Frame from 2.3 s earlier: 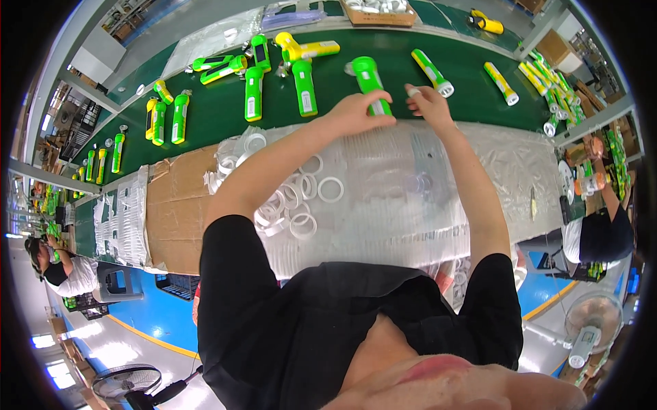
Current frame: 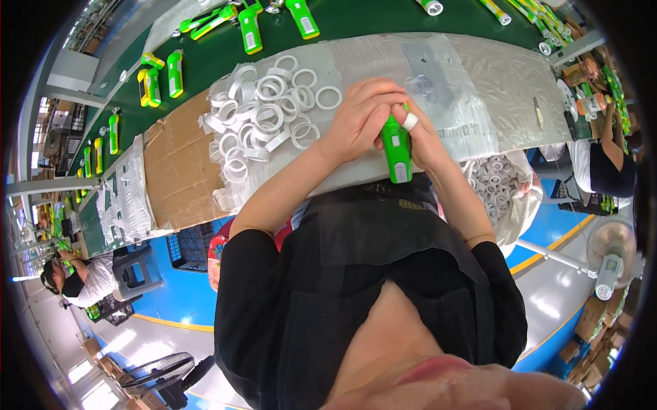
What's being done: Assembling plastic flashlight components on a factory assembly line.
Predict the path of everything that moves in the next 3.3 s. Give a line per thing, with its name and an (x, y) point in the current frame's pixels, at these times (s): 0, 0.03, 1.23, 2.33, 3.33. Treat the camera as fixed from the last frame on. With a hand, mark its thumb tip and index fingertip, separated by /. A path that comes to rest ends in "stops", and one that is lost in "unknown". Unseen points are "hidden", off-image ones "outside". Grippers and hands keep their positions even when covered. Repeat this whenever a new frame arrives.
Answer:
green and yellow flashlight: (396, 146) (395, 142) (395, 107) (401, 108) (203, 32)
white plastic ring: (328, 97) (328, 97) (396, 70) (422, 69) hidden
left hand: (386, 106)/(403, 95) (384, 103)/(402, 93) (397, 97)/(396, 71) (423, 97)/(414, 71) (206, 42)/(197, 42)
right hand: (396, 102)/(379, 95) (394, 100)/(379, 92) (402, 83)/(404, 53) (410, 74)/(430, 60) outside

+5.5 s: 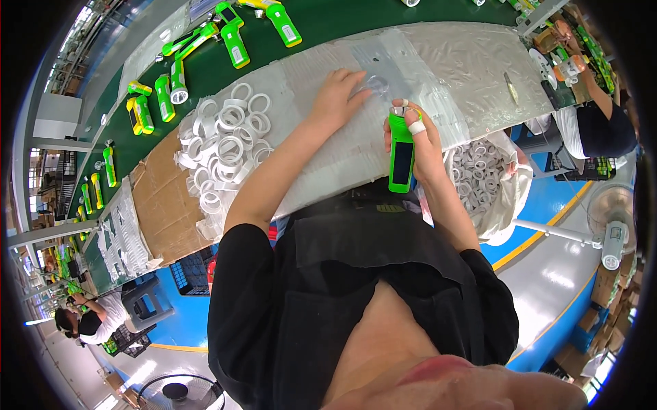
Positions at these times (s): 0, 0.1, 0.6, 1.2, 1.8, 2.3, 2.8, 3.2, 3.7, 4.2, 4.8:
green and yellow flashlight: (401, 152) (399, 148) (385, 154) (339, 156) (327, 151) (325, 110) (325, 110) (324, 109) (335, 115) (339, 116) (343, 112)
white plastic ring: (259, 104) (259, 104) (259, 104) (259, 104) (259, 104) (266, 102) (291, 73) (312, 78) (338, 81) (349, 79) (352, 71)
left hand: (372, 99)/(365, 73) (375, 99)/(367, 73) (369, 116)/(385, 97) (313, 122)/(332, 96) (305, 121)/(320, 106) (270, 99)/(269, 76) (297, 85)/(289, 62) (317, 100)/(313, 80) (352, 105)/(336, 81) (360, 101)/(348, 73) (362, 96)/(349, 70)
right hand: (408, 110)/(392, 102) (402, 105)/(389, 97) (380, 114)/(368, 109) (325, 118)/(313, 112) (313, 112)/(302, 113) (314, 85)/(312, 71) (311, 85)/(308, 72) (327, 75)/(322, 48) (352, 97)/(338, 68) (341, 103)/(351, 67) (342, 84)/(357, 59)

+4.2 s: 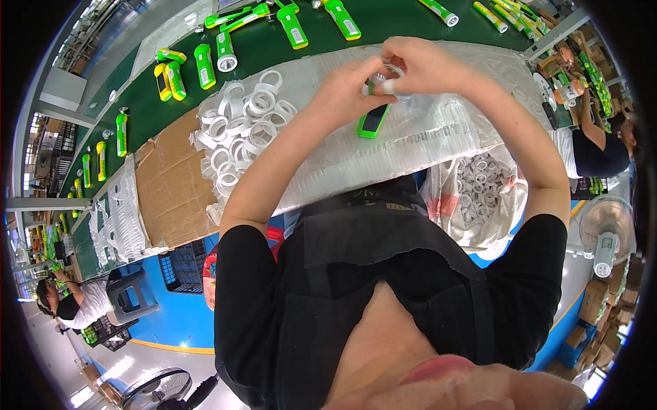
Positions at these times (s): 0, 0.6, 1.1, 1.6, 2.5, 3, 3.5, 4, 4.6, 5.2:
green and yellow flashlight: (375, 111) (376, 109) (367, 133) (260, 26) (269, 29) stops
bunch of green and yellow flashlights: (289, 18) (289, 18) (289, 18) (289, 18) (302, 9) (296, 17) (297, 14) (295, 19) (319, 18) (170, 168)
white plastic ring: (386, 79) (387, 73) (359, 87) (316, 64) (268, 43) stops
left hand: (392, 100)/(385, 74) (393, 97)/(385, 72) (384, 94)/(377, 77) (267, 32)/(258, 23) (243, 7)/(222, 10) (263, 4)/(251, 10) (278, 14)/(257, 2) (294, 23)/(288, 22) (309, 26)/(304, 17) (161, 172)/(162, 166)
right hand: (380, 98)/(388, 69) (378, 83)/(391, 63) (362, 162)/(347, 148) (343, 24)/(362, 9) outside (291, 2)/(300, 4) (313, 9)/(312, 12) (300, 11)/(296, 18) (325, 4)/(318, 8) (162, 161)/(166, 159)

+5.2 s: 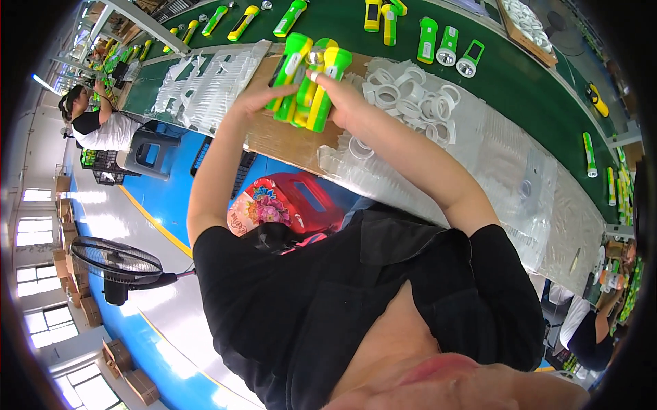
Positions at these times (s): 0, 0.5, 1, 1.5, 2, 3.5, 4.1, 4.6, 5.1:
green and yellow flashlight: (427, 40) (427, 40) (427, 40) (422, 40) (508, 177) (509, 252) (498, 228) (483, 224) (488, 199)
silver reflector cup: hidden hidden hidden hidden (545, 174) (524, 232) (514, 202) (507, 189) (498, 173)
left hand: (300, 81)/(296, 76) (276, 78)/(266, 71) (388, 37)/(385, 28) (436, 46)/(422, 21) (490, 192)/(512, 144) (497, 190)/(506, 173) (512, 203)/(526, 196) (491, 195)/(506, 195) (493, 165)/(509, 162)
right hand: (308, 73)/(308, 73) (331, 78)/(334, 77) (380, 82)/(370, 75) (496, 155)/(487, 146) (522, 161)/(518, 151) (531, 237)/(521, 217) (513, 203)/(507, 185) (497, 196)/(483, 180) (501, 181)/(485, 159)

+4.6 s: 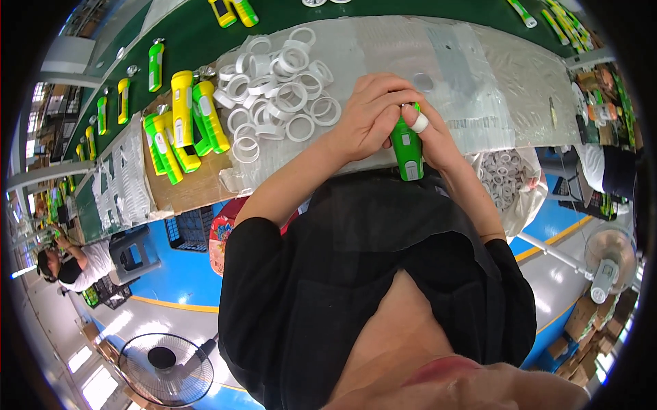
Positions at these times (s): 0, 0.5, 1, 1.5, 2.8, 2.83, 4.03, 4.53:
green and yellow flashlight: (408, 143) (390, 117) (398, 118) (391, 112) (395, 114) (396, 114) (396, 119) (401, 127)
silver reflector cup: (414, 90) (387, 82) (390, 94) (384, 83) (387, 87) (387, 87) (390, 88) (397, 88)
left hand: (396, 109)/(415, 97) (368, 79)/(390, 63) (371, 87)/(398, 68) (368, 80)/(388, 58) (367, 82)/(390, 56) (365, 81)/(389, 56) (361, 78)/(387, 60) (363, 82)/(388, 67)
right hand: (403, 106)/(384, 97) (390, 89)/(367, 77) (390, 107)/(374, 79) (388, 91)/(371, 68) (393, 98)/(375, 74) (393, 98)/(375, 75) (405, 93)/(376, 76) (427, 76)/(372, 90)

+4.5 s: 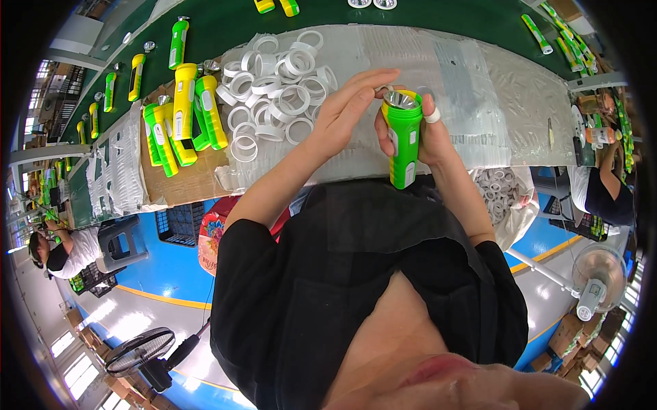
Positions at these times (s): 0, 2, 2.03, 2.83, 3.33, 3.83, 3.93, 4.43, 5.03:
green and yellow flashlight: (402, 138) (420, 58) (422, 60) (475, 90) stops
small metal knife: (550, 133) (550, 133) (550, 133) (548, 125) (544, 129) (497, 146) (495, 146) (488, 146) (482, 150)
silver reflector cup: (401, 99) (397, 69) (400, 71) (461, 135) (467, 138) (465, 139) stops
clear round lens: (381, 92) (427, 95) stops
left hand: (369, 90)/(395, 77) (395, 57)/(395, 50) (398, 58)/(398, 52) (458, 136)/(456, 131) (462, 140)/(462, 135) (465, 136)/(466, 133) (464, 136)/(465, 132) (462, 134)/(462, 131) (461, 131)/(458, 128)
right hand: (433, 90)/(376, 99) (411, 70)/(394, 45) (415, 72)/(398, 44) (543, 121)/(553, 119) (539, 130)/(543, 130) (481, 150)/(483, 142) (478, 150)/(480, 140) (471, 152)/(473, 139) (468, 158)/(470, 143)

